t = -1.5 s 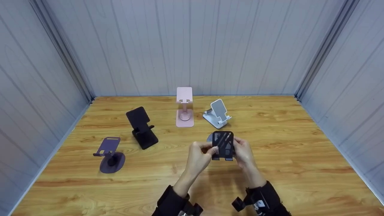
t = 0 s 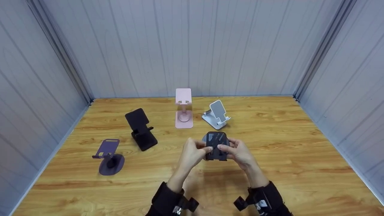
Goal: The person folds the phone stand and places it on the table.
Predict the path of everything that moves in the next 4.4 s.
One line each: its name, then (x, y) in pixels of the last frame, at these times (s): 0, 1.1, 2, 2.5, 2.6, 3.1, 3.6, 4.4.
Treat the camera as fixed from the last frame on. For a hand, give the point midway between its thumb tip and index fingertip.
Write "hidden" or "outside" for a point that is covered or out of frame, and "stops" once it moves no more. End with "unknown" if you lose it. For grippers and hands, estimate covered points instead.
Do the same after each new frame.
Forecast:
dark gray slotted phone stand with round base: (216, 146) (221, 143) (248, 138) (259, 139) (260, 139) (265, 139) (268, 137) (269, 139)
left hand: (209, 148) (211, 147) (201, 146) (189, 142) (185, 140) (154, 125) (133, 119) (134, 126)
right hand: (217, 142) (223, 140) (253, 133) (263, 133) (265, 133) (269, 133) (272, 132) (274, 136)

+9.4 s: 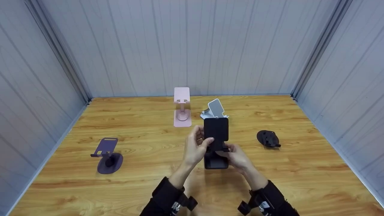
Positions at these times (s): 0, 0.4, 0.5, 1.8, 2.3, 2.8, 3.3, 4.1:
left hand: (209, 134) (209, 134) (209, 133) (206, 129) (208, 124) (209, 120) (207, 123) (210, 133)

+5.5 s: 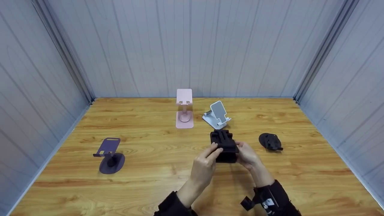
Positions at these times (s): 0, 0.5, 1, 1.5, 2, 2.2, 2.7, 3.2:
black rectangular phone stand: (224, 146) (224, 145) (224, 145) (226, 145) (227, 144) (232, 141) (242, 140) (243, 140)
left hand: (216, 150) (215, 148) (217, 149) (223, 154) (224, 156) (223, 155) (216, 140) (210, 123)
right hand: (224, 144) (229, 141) (230, 143) (231, 144) (231, 144) (236, 140) (249, 137) (249, 136)

